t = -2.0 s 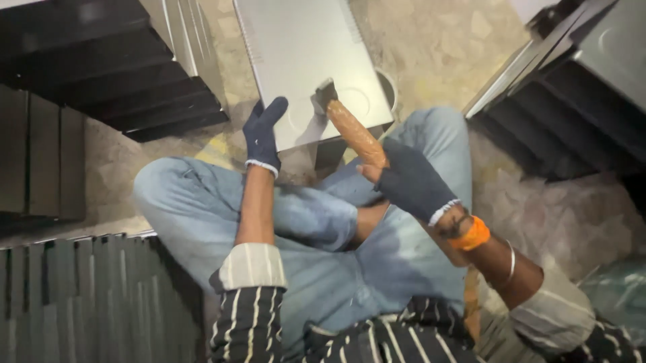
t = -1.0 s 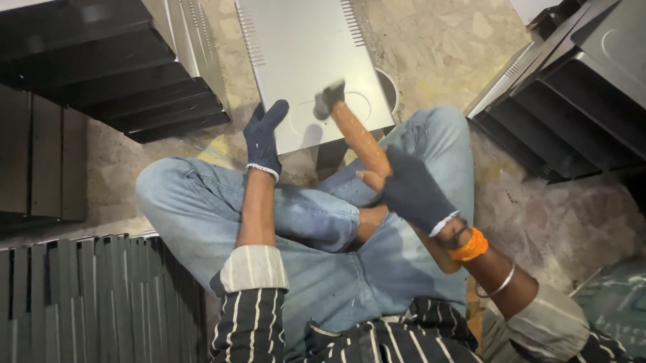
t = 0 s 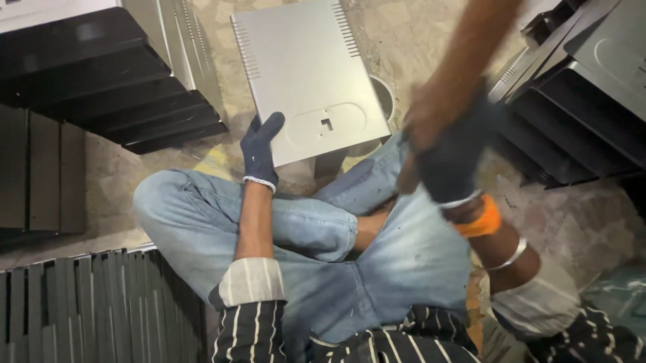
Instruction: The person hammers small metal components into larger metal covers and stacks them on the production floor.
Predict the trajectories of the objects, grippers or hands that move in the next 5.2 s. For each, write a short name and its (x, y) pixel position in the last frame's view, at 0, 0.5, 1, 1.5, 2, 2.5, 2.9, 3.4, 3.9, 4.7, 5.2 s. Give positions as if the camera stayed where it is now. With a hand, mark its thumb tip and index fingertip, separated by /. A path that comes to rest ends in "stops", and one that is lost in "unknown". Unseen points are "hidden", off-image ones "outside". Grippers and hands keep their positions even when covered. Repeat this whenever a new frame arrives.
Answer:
silver vented metal cover: (308, 79) (311, 79) (306, 75) (310, 78) (292, 5) outside outside outside outside outside outside
wooden-handled hammer: (459, 76) (399, 82) (369, 62) (364, 64) stops
left hand: (279, 117)/(274, 106) (280, 116)/(277, 105) (272, 113)/(270, 104) (271, 114)/(271, 106) (249, 65)/(210, 32) outside outside outside outside outside (291, 112)/(288, 104)
right hand: (418, 115)/(456, 58) (381, 84)/(397, 90) (364, 75)/(367, 63) (376, 84)/(369, 89) (363, 76)/(364, 40) outside outside outside outside outside (336, 93)/(338, 83)

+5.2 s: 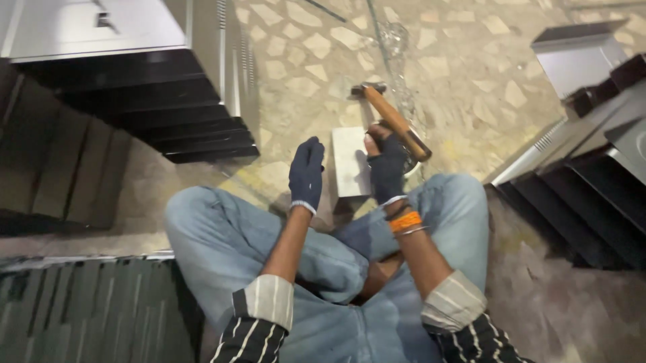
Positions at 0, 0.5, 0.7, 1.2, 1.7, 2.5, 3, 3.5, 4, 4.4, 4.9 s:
rectangular metal block: (351, 163) (368, 149) (367, 154) (372, 192) (365, 160) (351, 162) (346, 159) stops
left hand: (323, 152)/(321, 144) (342, 163)/(330, 140) (342, 162)/(329, 138) (406, 154)/(395, 116) (371, 109)/(360, 122) (360, 107)/(349, 119) (318, 129)/(318, 125) (324, 163)/(321, 154) stops
right hand: (368, 139)/(371, 130) (361, 153)/(364, 133) (371, 152)/(364, 137) (381, 160)/(380, 147) (377, 147)/(362, 135) (360, 158)/(357, 132) (370, 150)/(373, 143) (386, 150)/(382, 146) (365, 150)/(378, 131) (373, 154)/(382, 131) (379, 147)/(380, 144)

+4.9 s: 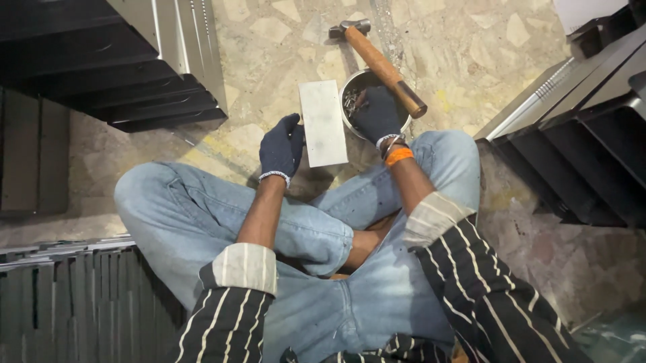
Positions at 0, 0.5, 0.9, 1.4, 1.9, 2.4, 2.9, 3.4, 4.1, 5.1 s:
small metal rivet: hidden hidden hidden hidden (337, 132) (331, 141) (310, 144) (319, 148) stops
small metal rivet: hidden hidden hidden hidden hidden hidden hidden hidden (338, 115) (326, 112)
left hand: (300, 127)/(295, 117) (299, 126)/(294, 117) (299, 126)/(295, 117) (297, 121)/(295, 111) (294, 119)/(292, 109) (293, 119)/(292, 108) stops
right hand: (361, 106)/(362, 103) (365, 105)/(365, 93) (371, 104)/(369, 104) (367, 99)/(361, 97) (342, 136)/(339, 126) (332, 136)/(342, 121) (318, 151)/(313, 148) (337, 129)/(331, 116) (339, 115)/(350, 115) (335, 121)/(328, 111)

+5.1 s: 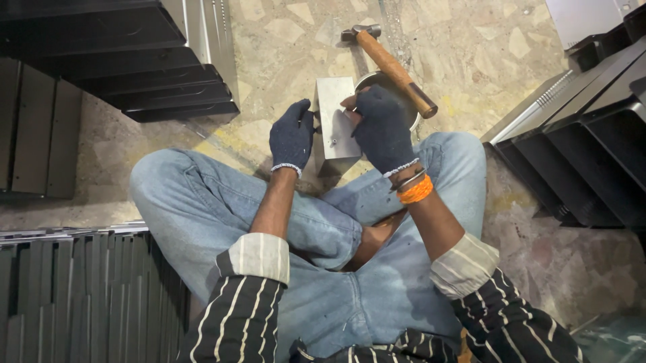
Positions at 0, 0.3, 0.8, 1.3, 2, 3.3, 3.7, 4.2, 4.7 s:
silver vented metal cover: (638, 89) (638, 89) (638, 89) (638, 89) outside outside (345, 41) (334, 79) (337, 81)
left hand: (310, 111)/(307, 101) (305, 111)/(306, 100) (307, 110)/(306, 99) (283, 94)/(283, 79) (616, 111)/(610, 90) (376, 6)/outside (296, 90)/(300, 78) (290, 121)/(292, 109) (288, 119)/(289, 107)
right hand: (352, 117)/(347, 107) (347, 116)/(345, 97) (348, 112)/(348, 94) (375, 117)/(380, 109) outside (531, 34)/(528, 9) (464, 112)/(427, 92) (424, 145)/(407, 126) (424, 143)/(403, 122)

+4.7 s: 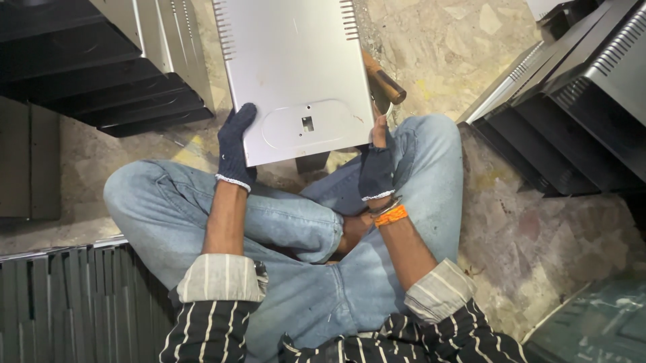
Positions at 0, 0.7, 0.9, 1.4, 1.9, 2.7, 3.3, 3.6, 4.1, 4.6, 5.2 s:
wooden-handled hammer: (376, 73) (376, 73) (376, 73) (376, 73) (376, 73) (376, 73) (364, 39) (405, 41) (360, 150) (355, 155) (352, 176)
right hand: (384, 120)/(364, 100) (386, 122)/(365, 107) (384, 126)/(367, 110) (384, 120)/(366, 108) (387, 118)/(364, 109) (415, 47)/(406, 42) (365, 40)/(373, 38) (387, 60)/(398, 56) (348, 169)/(367, 150) (344, 167)/(362, 156) (340, 194)/(355, 175)

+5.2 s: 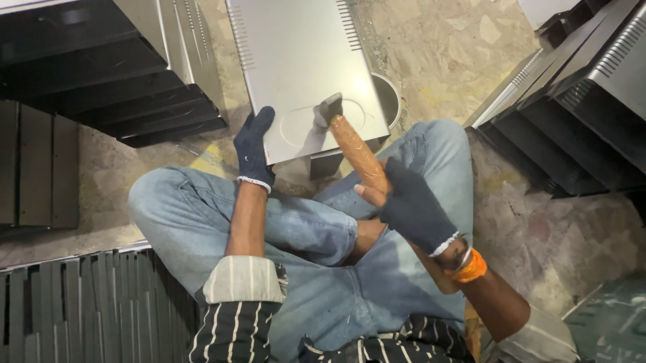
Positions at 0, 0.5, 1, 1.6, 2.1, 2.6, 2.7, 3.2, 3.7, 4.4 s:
wooden-handled hammer: (369, 169) (496, 71) (540, 93) (375, 164) (403, 76) (368, 60) stops
silver vented metal cover: (305, 71) (305, 74) (306, 73) (306, 73) (302, 68) (267, 40) (268, 44) (265, 48) (263, 52) (295, 66)
left hand: (267, 114)/(269, 105) (269, 114)/(267, 104) (271, 114)/(269, 105) (274, 116)/(273, 106) (261, 112)/(269, 101) (226, 107)/(253, 99) (227, 108)/(255, 99) (225, 110)/(252, 95) (223, 112)/(254, 97) (244, 115)/(256, 100)
right hand: (357, 188)/(370, 171) (422, 110)/(429, 100) (432, 143)/(443, 119) (360, 178)/(382, 169) (389, 67)/(395, 70) (360, 85)/(364, 66) (359, 74)/(366, 68) (325, 103)/(331, 95) (319, 108)/(324, 100) (389, 72)/(372, 69)

